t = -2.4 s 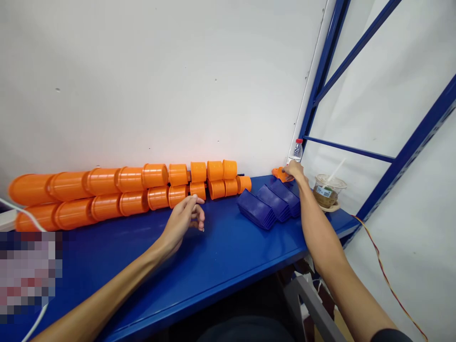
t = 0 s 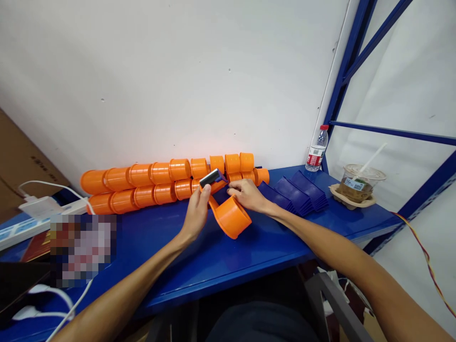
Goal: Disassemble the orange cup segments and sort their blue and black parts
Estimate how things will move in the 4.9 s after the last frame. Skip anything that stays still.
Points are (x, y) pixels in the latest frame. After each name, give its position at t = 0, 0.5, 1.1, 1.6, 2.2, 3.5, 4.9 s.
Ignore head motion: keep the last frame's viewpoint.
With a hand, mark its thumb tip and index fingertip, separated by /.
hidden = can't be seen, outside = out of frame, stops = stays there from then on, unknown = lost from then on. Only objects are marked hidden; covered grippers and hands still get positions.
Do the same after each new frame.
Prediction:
orange cup segment with blade arm: (227, 207) (215, 203) (217, 205) (216, 204) (218, 206) stops
flat blue plastic sheet: hidden (278, 161) (291, 165) (293, 159) (288, 180) (304, 183) hidden
left hand: (212, 183)/(215, 187) (203, 180)/(215, 183) (209, 181)/(217, 181) stops
right hand: (228, 192)/(236, 198) (280, 150)/(277, 156) (293, 151)/(290, 155) (294, 147)/(291, 152) (285, 164)/(282, 166) (301, 153)/(295, 151) (288, 177)/(284, 178)

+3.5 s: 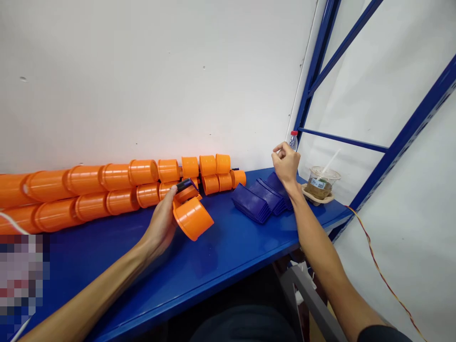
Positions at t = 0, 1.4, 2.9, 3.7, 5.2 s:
orange cup segment with blade arm: (191, 211) (191, 213) (240, 160) stops
left hand: (180, 187)/(190, 186) (179, 188)/(191, 187) (196, 191)/(199, 203) (196, 191)/(198, 203) (256, 203)/(243, 191)
right hand: (274, 155)/(269, 153) (263, 178)/(259, 179) (247, 169)/(243, 160) (240, 163)/(233, 145) unknown

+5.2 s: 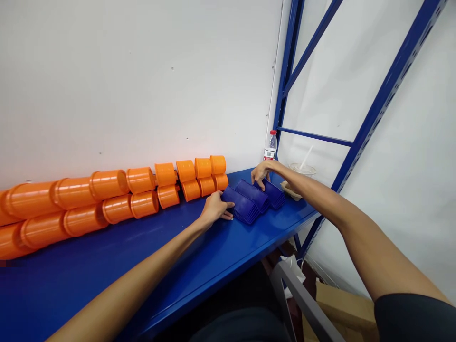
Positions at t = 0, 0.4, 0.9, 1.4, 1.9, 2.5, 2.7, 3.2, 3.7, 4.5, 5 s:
orange cup segment with blade arm: (218, 164) (218, 164) (218, 164) (218, 164) (218, 164) (218, 164) (218, 164) (218, 164) (219, 148) (149, 227) (141, 240)
small black roller: hidden hidden hidden hidden hidden hidden hidden hidden hidden (142, 190) (154, 195)
left hand: (239, 204)/(227, 192) (242, 205)/(233, 194) (237, 204)/(235, 198) (237, 201)/(235, 197) (238, 199)/(236, 196) (240, 186)/(238, 195) (241, 181)/(240, 196) (213, 208)/(216, 211) (152, 183)/(160, 189) (144, 189)/(151, 195) (152, 189)/(150, 205)

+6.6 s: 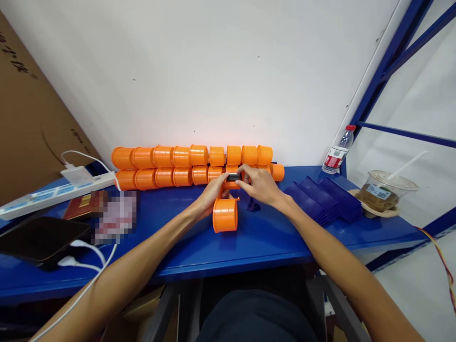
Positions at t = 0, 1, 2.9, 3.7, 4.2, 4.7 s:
orange cup segment with blade arm: (226, 206) (222, 191) (322, 170) stops
orange cup segment with blade arm: (264, 155) (264, 155) (264, 155) (264, 155) (253, 142) (216, 191)
small black roller: (232, 177) (236, 186) (233, 192) stops
left hand: (231, 171)/(230, 185) (206, 154)/(213, 170) (214, 161)/(220, 172) (215, 160)/(220, 171) (212, 157)/(217, 165) unknown
right hand: (237, 181)/(236, 177) (237, 190)/(236, 187) (322, 166)/(329, 166) (266, 166)/(259, 150) (257, 154)/(245, 127) (219, 192)/(217, 181)

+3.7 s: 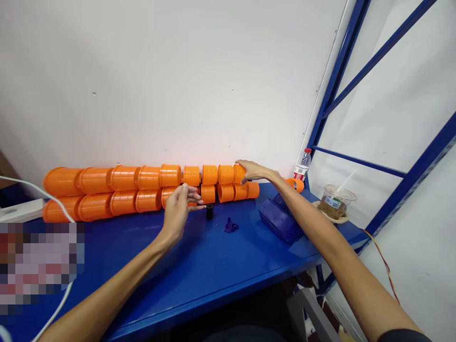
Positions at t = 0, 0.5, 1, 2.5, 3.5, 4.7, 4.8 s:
orange cup segment with blade arm: (240, 173) (227, 164) (191, 215) (196, 225) (191, 212) stops
small black roller: hidden hidden hidden (200, 190) (224, 195) (211, 209) (210, 209)
right hand: (242, 184)/(235, 168) (233, 173)/(222, 149) (194, 215)/(193, 203) (235, 218)/(242, 222) (224, 200)/(223, 196) (210, 216)/(212, 211) (209, 217)/(211, 212)

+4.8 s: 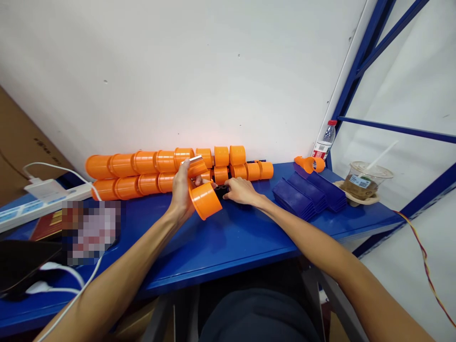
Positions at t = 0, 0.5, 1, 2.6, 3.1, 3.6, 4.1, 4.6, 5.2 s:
orange cup segment with blade arm: (203, 192) (203, 192) hidden (184, 178) (182, 177) (183, 178) (187, 177) (211, 153) (301, 162)
small black roller: (224, 190) (221, 191) (217, 190) (211, 193) stops
right hand: (224, 197)/(226, 193) (221, 197)/(221, 191) (216, 197)/(216, 193) (212, 201)/(202, 199) (226, 198)/(220, 197) (221, 202)/(216, 201) (219, 176)/(216, 173) (219, 171)/(223, 160) (298, 158)/(304, 157)

